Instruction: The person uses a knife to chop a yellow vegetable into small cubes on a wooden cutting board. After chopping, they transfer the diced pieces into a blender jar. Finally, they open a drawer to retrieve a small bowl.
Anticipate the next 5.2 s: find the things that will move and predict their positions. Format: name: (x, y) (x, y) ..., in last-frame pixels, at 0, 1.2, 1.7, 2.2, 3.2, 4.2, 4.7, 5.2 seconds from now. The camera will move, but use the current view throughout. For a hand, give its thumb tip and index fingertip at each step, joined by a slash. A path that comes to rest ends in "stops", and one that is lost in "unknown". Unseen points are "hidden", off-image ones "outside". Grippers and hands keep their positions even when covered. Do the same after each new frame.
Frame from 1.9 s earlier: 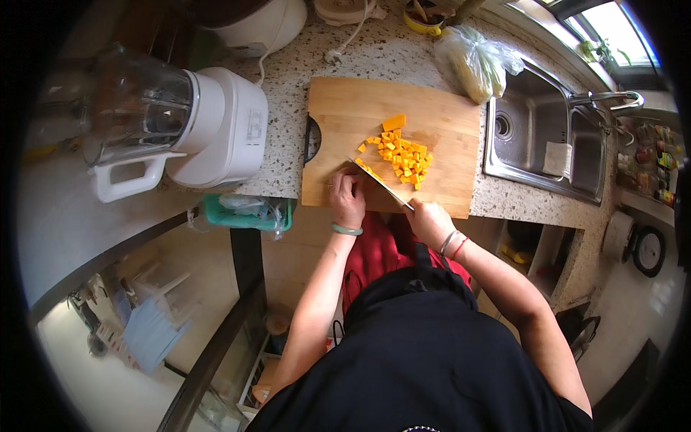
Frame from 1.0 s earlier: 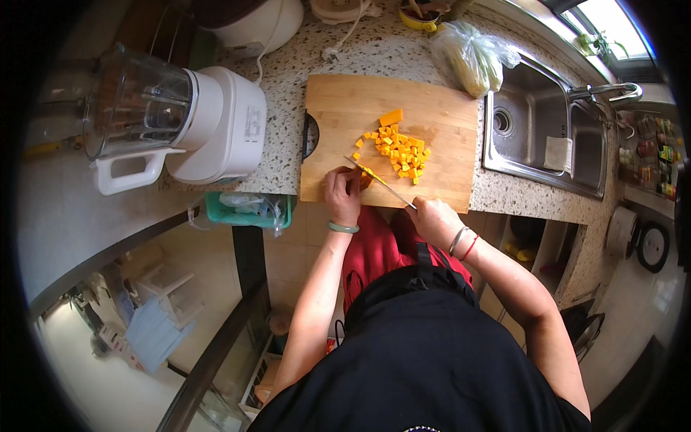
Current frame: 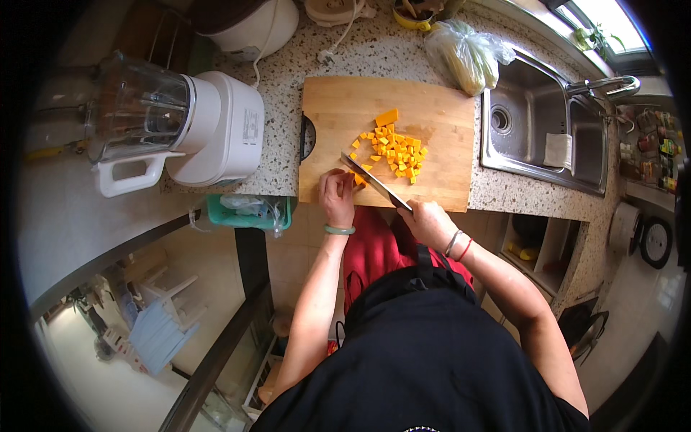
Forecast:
cleaver with black handle: (380, 187) (373, 177) (394, 172) (433, 179) (433, 192) (406, 178) (403, 170) (399, 176)
yellow vegetable slab: (387, 117) (387, 117) (387, 117) (387, 117) (387, 117) (365, 169) (372, 174) (365, 170)
left hand: (351, 176)/(346, 176) (351, 182)/(345, 177) (371, 166)/(369, 160) (431, 210)/(425, 172) (412, 178)/(406, 148) (360, 174)/(362, 160) (378, 174)/(375, 171) (358, 173)/(354, 170)
right hand: (399, 210)/(409, 214) (387, 204)/(394, 209) (414, 198)/(418, 196) (444, 202)/(445, 174) (458, 213)/(453, 182) (424, 203)/(423, 203) (420, 199)/(421, 206) (420, 203)/(419, 200)

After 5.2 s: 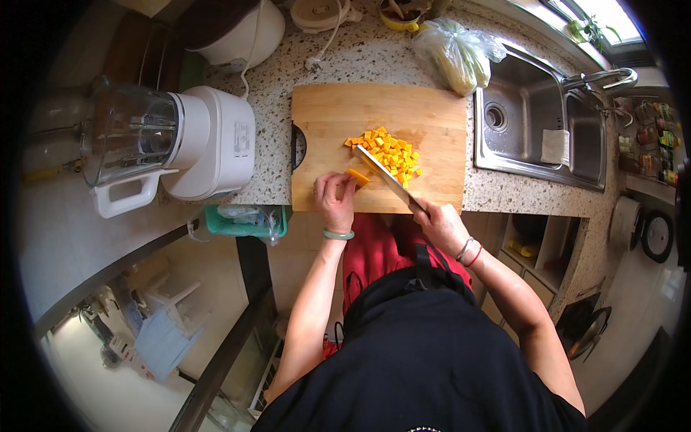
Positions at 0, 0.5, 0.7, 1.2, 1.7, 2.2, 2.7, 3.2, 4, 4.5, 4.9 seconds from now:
cleaver with black handle: (392, 181) (387, 194) (389, 190) (388, 193) (386, 192) (378, 191) (382, 198) (398, 188) (392, 190) stops
left hand: (351, 179)/(347, 177) (353, 181)/(349, 180) (361, 183)/(356, 180) (362, 183)/(358, 180) (361, 182)/(357, 181) (360, 184)/(357, 184) (330, 178)/(328, 173) (359, 186)/(360, 171) (362, 186)/(354, 173) stops
right hand: (413, 208)/(413, 205) (408, 215)/(410, 209) (410, 215)/(412, 209) (410, 217)/(413, 213) (407, 217)/(414, 221) (398, 214)/(404, 218) (413, 219)/(414, 202) (418, 221)/(417, 213) stops

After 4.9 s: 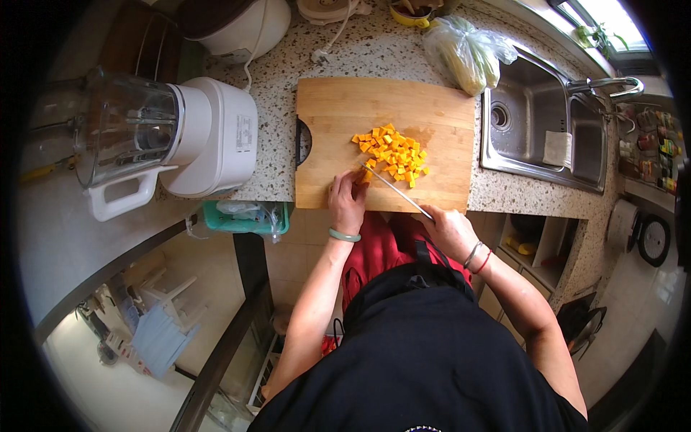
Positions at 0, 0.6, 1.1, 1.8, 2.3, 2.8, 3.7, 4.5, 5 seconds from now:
cleaver with black handle: (396, 191) (387, 190) (396, 194) (388, 190) (396, 194) (387, 195) (418, 189) (454, 167) (444, 180)
left hand: (365, 183)/(358, 173) (363, 182)/(358, 172) (363, 180)/(356, 174) (363, 176)/(357, 176) (358, 181)/(353, 179) (357, 182)/(355, 181) (373, 166)/(370, 161) (370, 158)/(362, 147) (389, 162)/(371, 144)
right hand: (421, 217)/(422, 211) (414, 209)/(413, 204) (417, 216)/(418, 210) (412, 212)/(415, 210) (415, 216)/(417, 210) (413, 220)/(420, 221) (449, 213)/(448, 186) (465, 184)/(458, 204) (453, 198)/(445, 213)

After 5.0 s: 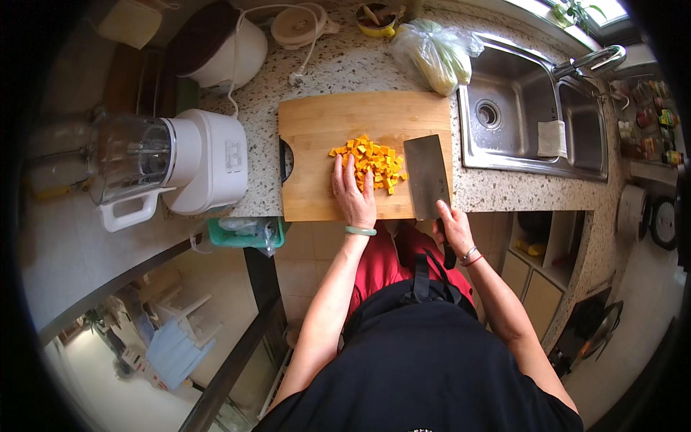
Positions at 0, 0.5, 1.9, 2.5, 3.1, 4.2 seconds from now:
cleaver with black handle: (429, 184) (425, 155) (412, 139) stops
left hand: (369, 172)/(350, 155) (398, 186)/(372, 153) (365, 191)/(336, 147) (363, 184)/(349, 144) (371, 174)/(354, 147) (335, 158)/(356, 140)
right hand: (439, 201)/(433, 217) (439, 175)/(447, 182) (428, 159)/(441, 147) (375, 174)/(369, 144) (366, 163)/(368, 145) (374, 139)/(367, 143)

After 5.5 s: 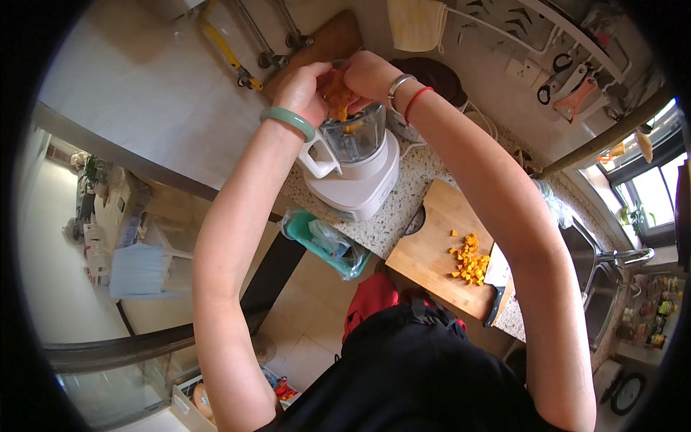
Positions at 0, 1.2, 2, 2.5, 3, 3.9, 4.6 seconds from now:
cleaver with black handle: (498, 275) (498, 275) (509, 253) stops
diced yellow vegetable cubes: (339, 97) (350, 144) stops
left hand: (324, 60)/(334, 63) (473, 259)/(477, 249) (467, 272)/(471, 266) (462, 273)/(472, 245) (446, 277)/(463, 241) (445, 272)/(458, 242) (453, 284)/(455, 240)
right hand: (337, 81)/(335, 91) (492, 269)/(497, 263) (494, 294)/(506, 278) (460, 291)/(481, 273) (461, 284)/(481, 261) (466, 271)/(472, 250) (463, 246)/(478, 240)

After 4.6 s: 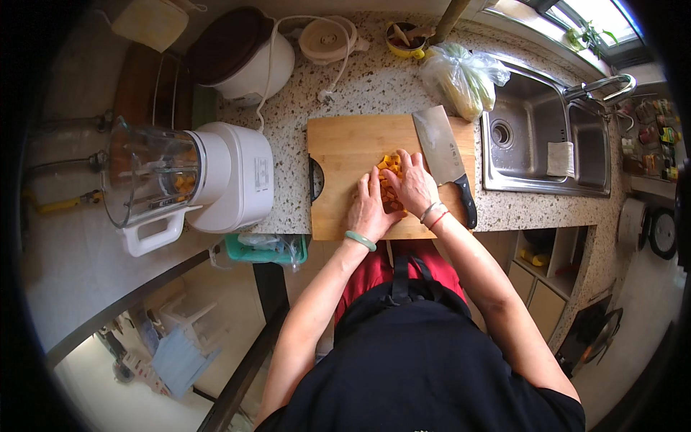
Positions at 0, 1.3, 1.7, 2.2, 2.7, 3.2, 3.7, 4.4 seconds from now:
diced yellow vegetable cubes: (390, 181) (385, 175) (392, 179) (390, 172) (263, 117) (97, 170) (139, 171) (165, 191)
left hand: (402, 213)/(373, 168) (393, 179)/(379, 161) (386, 170)/(389, 162) (376, 161)/(386, 161) (248, 111)/(264, 107) (101, 144)/(110, 137) (129, 145)/(136, 133) (105, 141)/(98, 126)
right hand: (385, 171)/(401, 152) (381, 161)/(389, 162) (391, 162)/(396, 165) (388, 162)/(392, 166) (256, 109)/(273, 108) (108, 143)/(126, 142) (137, 153)/(141, 142) (116, 131)/(115, 126)

